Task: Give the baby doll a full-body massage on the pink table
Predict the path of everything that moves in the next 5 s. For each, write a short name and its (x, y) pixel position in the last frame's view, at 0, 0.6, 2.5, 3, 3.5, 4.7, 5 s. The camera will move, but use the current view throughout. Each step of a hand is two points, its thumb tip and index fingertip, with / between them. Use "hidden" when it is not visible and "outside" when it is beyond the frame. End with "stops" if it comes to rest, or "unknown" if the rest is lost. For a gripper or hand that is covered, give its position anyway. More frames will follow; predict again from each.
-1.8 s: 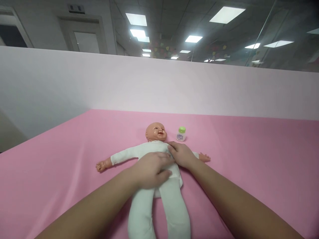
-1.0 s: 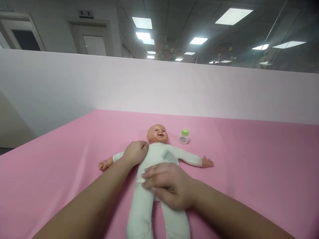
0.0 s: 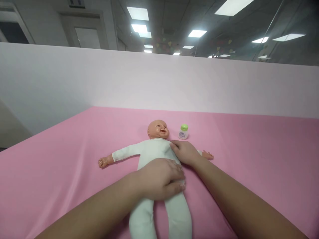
left hand: (185, 187)/(195, 190) (155, 142)/(159, 140) (175, 177)/(177, 181) (152, 143)/(155, 141) (151, 141)/(152, 144) unknown
right hand: (171, 143)/(170, 147) (171, 143)/(170, 145) (169, 146)/(168, 145) (169, 146)/(170, 145) (151, 185)/(144, 166) (170, 144)/(168, 144) (171, 144)/(169, 143)

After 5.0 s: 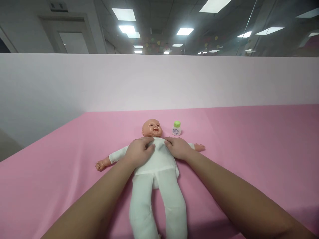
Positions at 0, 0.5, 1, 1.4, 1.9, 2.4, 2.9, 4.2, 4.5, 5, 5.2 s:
left hand: (154, 145)/(156, 140) (141, 144)/(146, 140) (135, 153)/(141, 145) (131, 147)/(132, 143) (123, 142)/(116, 134) (118, 139)/(116, 135) (117, 137)/(116, 136) (117, 138)/(117, 137) (116, 140)/(117, 137) (117, 137)/(116, 139) (116, 136)/(116, 139)
right hand: (166, 141)/(164, 141) (170, 140)/(171, 136) (174, 147)/(177, 140) (174, 145)/(179, 140) (182, 144)/(186, 140) (189, 146)/(190, 143) (192, 137)/(190, 134) (189, 136)/(190, 137) (190, 137)/(188, 136) (190, 136)/(191, 138) (189, 134)/(188, 136)

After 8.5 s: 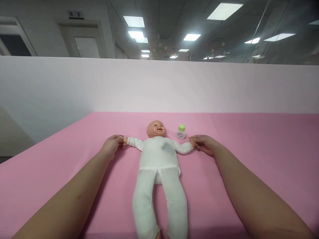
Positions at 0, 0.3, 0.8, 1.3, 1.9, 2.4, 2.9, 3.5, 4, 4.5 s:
left hand: (124, 140)/(124, 137) (126, 138)/(123, 137) (124, 139)/(124, 137) (125, 137)/(124, 136) (123, 140)/(123, 136) (125, 137)/(124, 138) (124, 140)/(123, 135) (123, 136)/(124, 136) (124, 137)/(124, 132) (131, 137)/(130, 139)
right hand: (194, 141)/(191, 139) (192, 140)/(193, 141) (194, 140)/(191, 139) (192, 141)/(192, 141) (193, 140)/(191, 138) (192, 141)/(193, 142) (193, 141)/(190, 140) (191, 140)/(192, 143) (191, 137)/(188, 135) (188, 137)/(190, 135)

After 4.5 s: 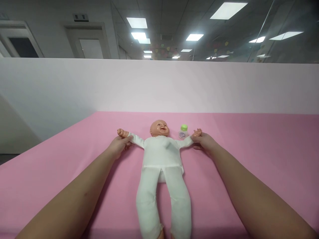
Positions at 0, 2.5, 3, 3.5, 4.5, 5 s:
left hand: (134, 136)/(133, 138) (150, 149)/(153, 141) (135, 135)/(132, 135) (142, 137)/(141, 135) (135, 134)/(134, 137) (138, 137)/(136, 137)
right hand: (191, 137)/(193, 134) (179, 150)/(175, 144) (192, 136)/(194, 138) (182, 138)/(182, 132) (190, 134)/(190, 135) (189, 138)/(191, 138)

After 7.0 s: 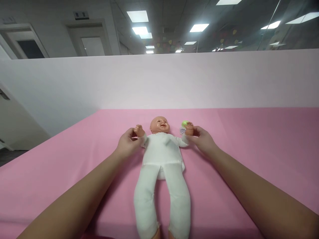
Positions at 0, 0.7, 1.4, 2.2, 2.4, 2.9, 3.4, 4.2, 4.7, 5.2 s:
left hand: (143, 138)/(142, 134) (140, 134)/(139, 133) (134, 132)/(132, 133) (147, 143)/(150, 136) (136, 133)/(136, 132) (131, 136)/(129, 134) (150, 148)/(156, 143) (132, 133)/(127, 132) (133, 136)/(129, 128) outside/(156, 229)
right hand: (186, 136)/(187, 131) (188, 134)/(190, 126) (194, 132)/(200, 126) (180, 141)/(178, 134) (194, 130)/(197, 124) (195, 137)/(201, 130) (175, 151)/(171, 149) (194, 132)/(199, 125) (193, 135)/(200, 127) (191, 135)/(199, 126)

